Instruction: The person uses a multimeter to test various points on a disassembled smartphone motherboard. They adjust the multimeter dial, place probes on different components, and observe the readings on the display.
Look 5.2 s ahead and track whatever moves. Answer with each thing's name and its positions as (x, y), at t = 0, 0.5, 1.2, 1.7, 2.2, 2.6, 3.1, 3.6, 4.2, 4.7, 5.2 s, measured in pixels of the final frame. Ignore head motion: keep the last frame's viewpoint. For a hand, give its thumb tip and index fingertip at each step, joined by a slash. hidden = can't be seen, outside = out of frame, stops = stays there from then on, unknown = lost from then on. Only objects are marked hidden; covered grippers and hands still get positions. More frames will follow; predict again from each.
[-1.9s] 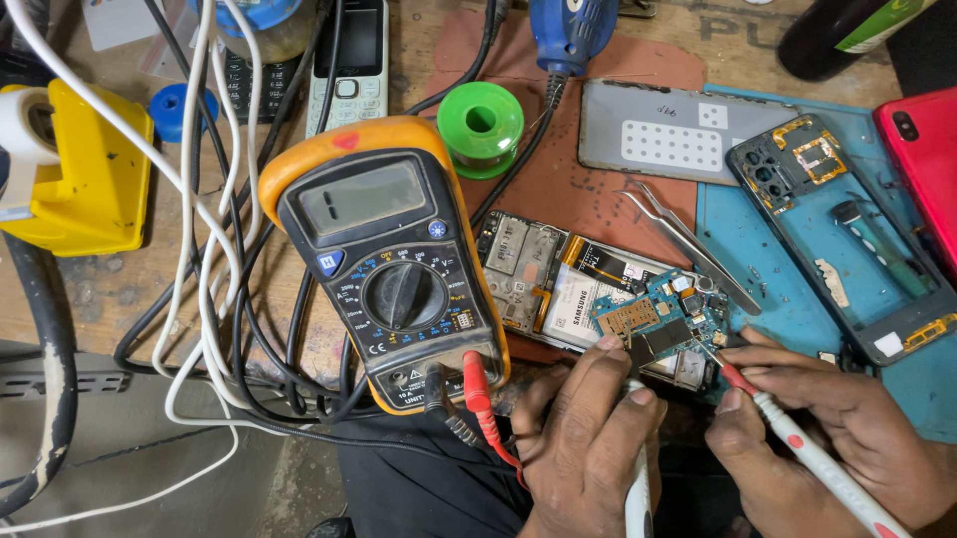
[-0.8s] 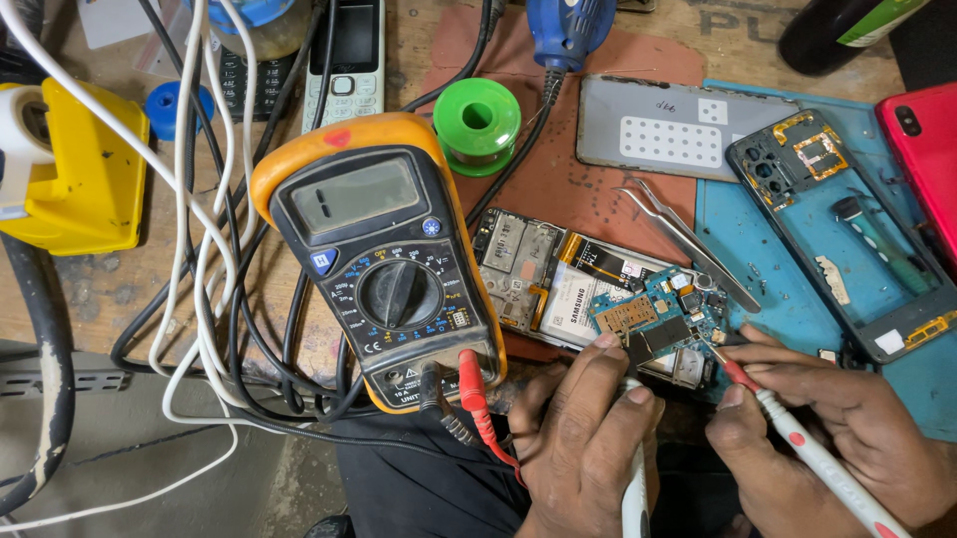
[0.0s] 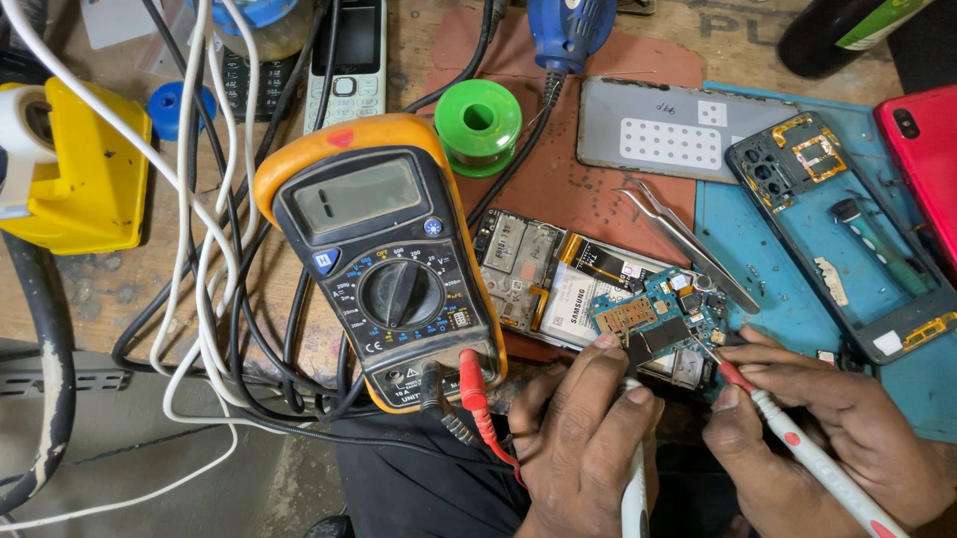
red and white multimeter probe: (810, 454) (818, 456) (819, 450) (826, 455) (821, 457) (820, 456) (828, 435) (820, 432) (817, 437) stops
right hand: (775, 452)/(757, 382) (763, 440)/(779, 380) (751, 430)/(771, 370) (781, 437)/(788, 382) (776, 445)/(770, 386) (788, 453)/(781, 387) (716, 384)/(734, 327) (712, 395)/(723, 328) (726, 405)/(747, 359) (719, 390)/(739, 338) (723, 401)/(748, 360)

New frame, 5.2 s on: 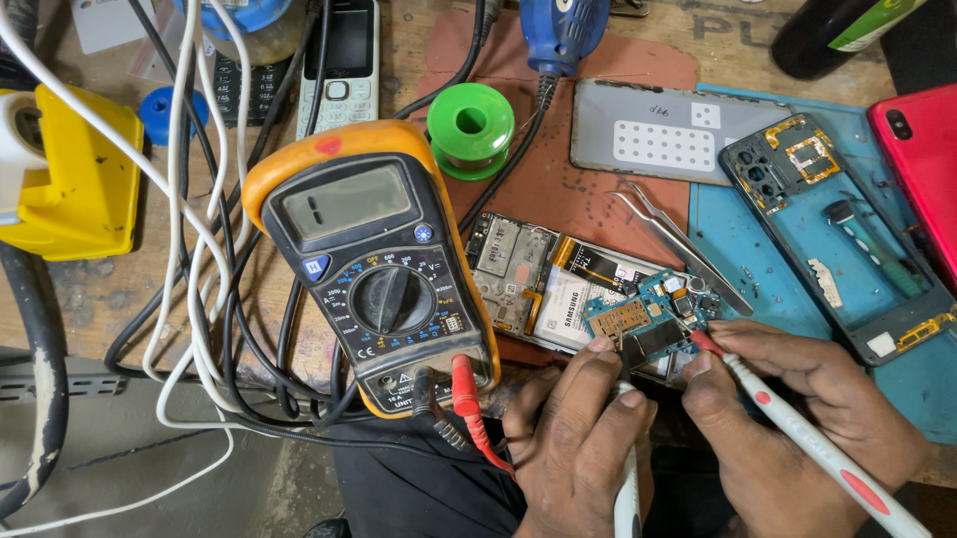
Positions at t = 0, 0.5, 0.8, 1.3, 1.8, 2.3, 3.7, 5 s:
right hand: (719, 402)/(744, 361) (716, 396)/(741, 352) (711, 390)/(736, 343) (695, 359)/(730, 320) (709, 387)/(738, 352) (703, 384)/(734, 348) (698, 374)/(732, 344) (700, 391)/(736, 346)

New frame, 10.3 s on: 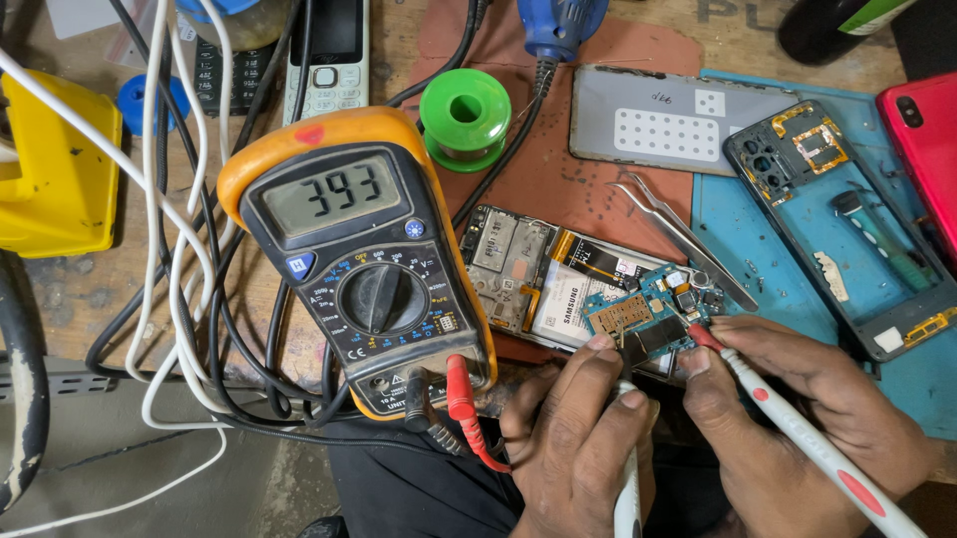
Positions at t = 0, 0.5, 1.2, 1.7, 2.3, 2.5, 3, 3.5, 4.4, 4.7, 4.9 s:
red and white multimeter probe: (806, 438) (803, 436) (807, 444) (859, 436) (850, 436) (860, 436) (850, 432) (865, 466) (779, 439) (907, 486) (861, 487)
black and white multimeter probe: (627, 487) (626, 488) (609, 482) (602, 480) (605, 490) (595, 522) outside (564, 524) (570, 492) (578, 524) (611, 532)
blue smartphone motherboard: (652, 314) (652, 314) (652, 314) (652, 314) (652, 314) (652, 314) (652, 314) (652, 314) (647, 324) (677, 332) (667, 329)
curved metal tweezers: (686, 239) (686, 239) (686, 239) (686, 239) (686, 239) (686, 239) (686, 239) (686, 239) (715, 227) stops
left hand: (656, 398)/(634, 401) (653, 396)/(631, 401) (634, 395)/(617, 398) (624, 391)/(613, 400) (644, 400)/(619, 401) (650, 455)/(604, 427) (651, 476)/(604, 414) (609, 469)/(557, 422) (619, 410)/(583, 384) (623, 468)/(592, 414) (674, 506)/(625, 445)
right hand: (702, 368)/(730, 328) (700, 368)/(730, 330) (699, 372)/(735, 338) (734, 366)/(758, 329) (723, 363)/(750, 328) (734, 360)/(758, 330) (729, 343)/(754, 327) (777, 359)/(784, 320) (695, 358)/(727, 326) (871, 409)/(887, 352) (815, 396)/(833, 363)

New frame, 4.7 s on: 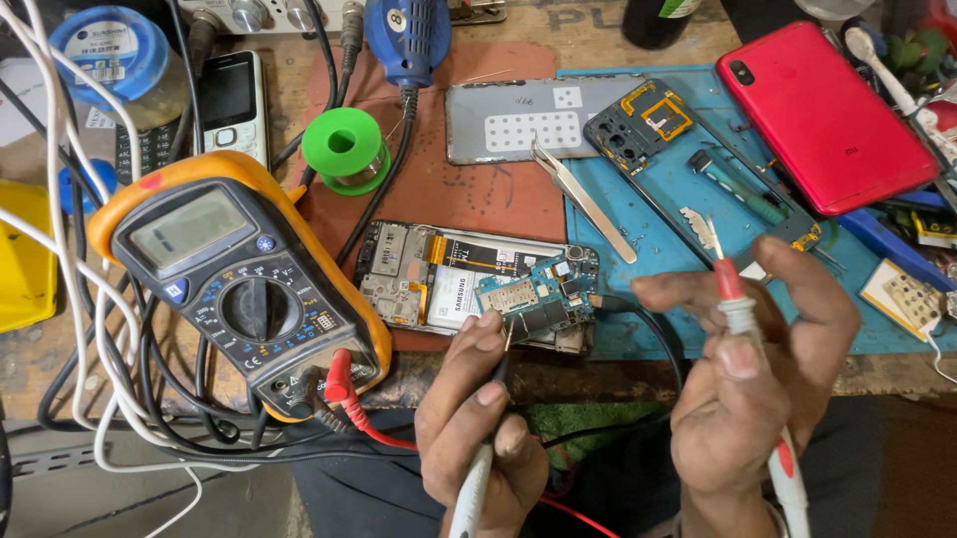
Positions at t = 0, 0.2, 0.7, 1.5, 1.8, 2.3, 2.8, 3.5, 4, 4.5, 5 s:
red and white multimeter probe: (763, 396) (735, 407) (715, 444) (709, 439) stops
black and white multimeter probe: (476, 481) (514, 486) (544, 472) (545, 460) (547, 458) (545, 458) (543, 457) (533, 452) (512, 452) (519, 449) (517, 445)
left hand: (510, 425)/(484, 384) (567, 453)/(524, 408) (601, 435)/(560, 397) (607, 401)/(563, 385) (609, 399)/(566, 383) (607, 399)/(565, 383) (601, 390)/(564, 380) (589, 393)/(555, 381) (576, 394)/(541, 377) (582, 391)/(545, 368) (580, 384)/(544, 365)
right hand: (724, 334)/(730, 282) (686, 333)/(700, 301) (623, 394)/(652, 353) (605, 382)/(641, 346) (598, 376)/(637, 343) (602, 395)/(634, 348) (597, 386)/(633, 346) (590, 396)/(630, 349) (592, 397)/(634, 353) (592, 394)/(632, 350) (588, 390)/(631, 349)

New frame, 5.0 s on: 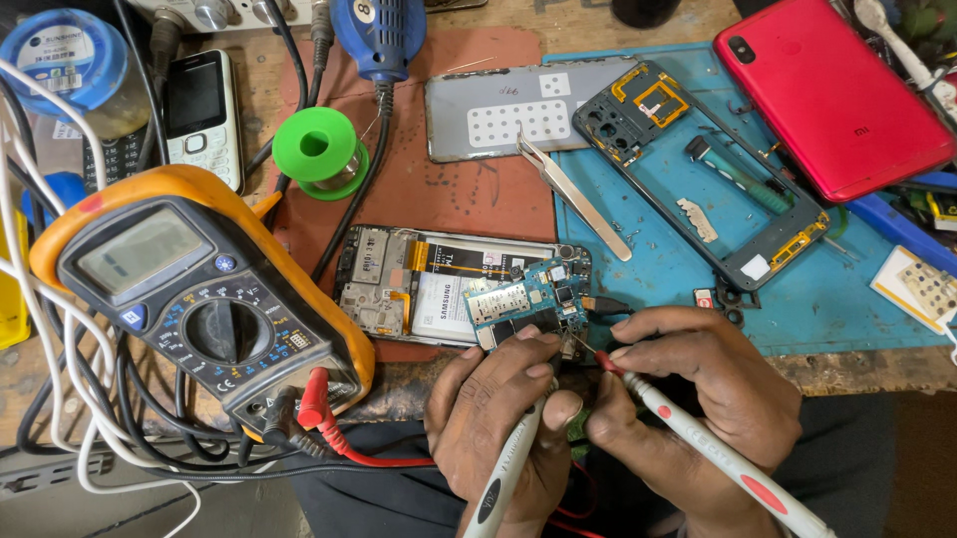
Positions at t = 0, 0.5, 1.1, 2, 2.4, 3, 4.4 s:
red and white multimeter probe: (707, 445) (704, 445) (710, 449) (695, 456) (690, 455) (700, 448) (688, 447)
right hand: (584, 395)/(628, 350) (586, 381)/(627, 351) (593, 400)/(637, 347) (597, 411)/(632, 350) (595, 406)/(631, 346) (599, 387)/(638, 344) (598, 404)/(630, 346)

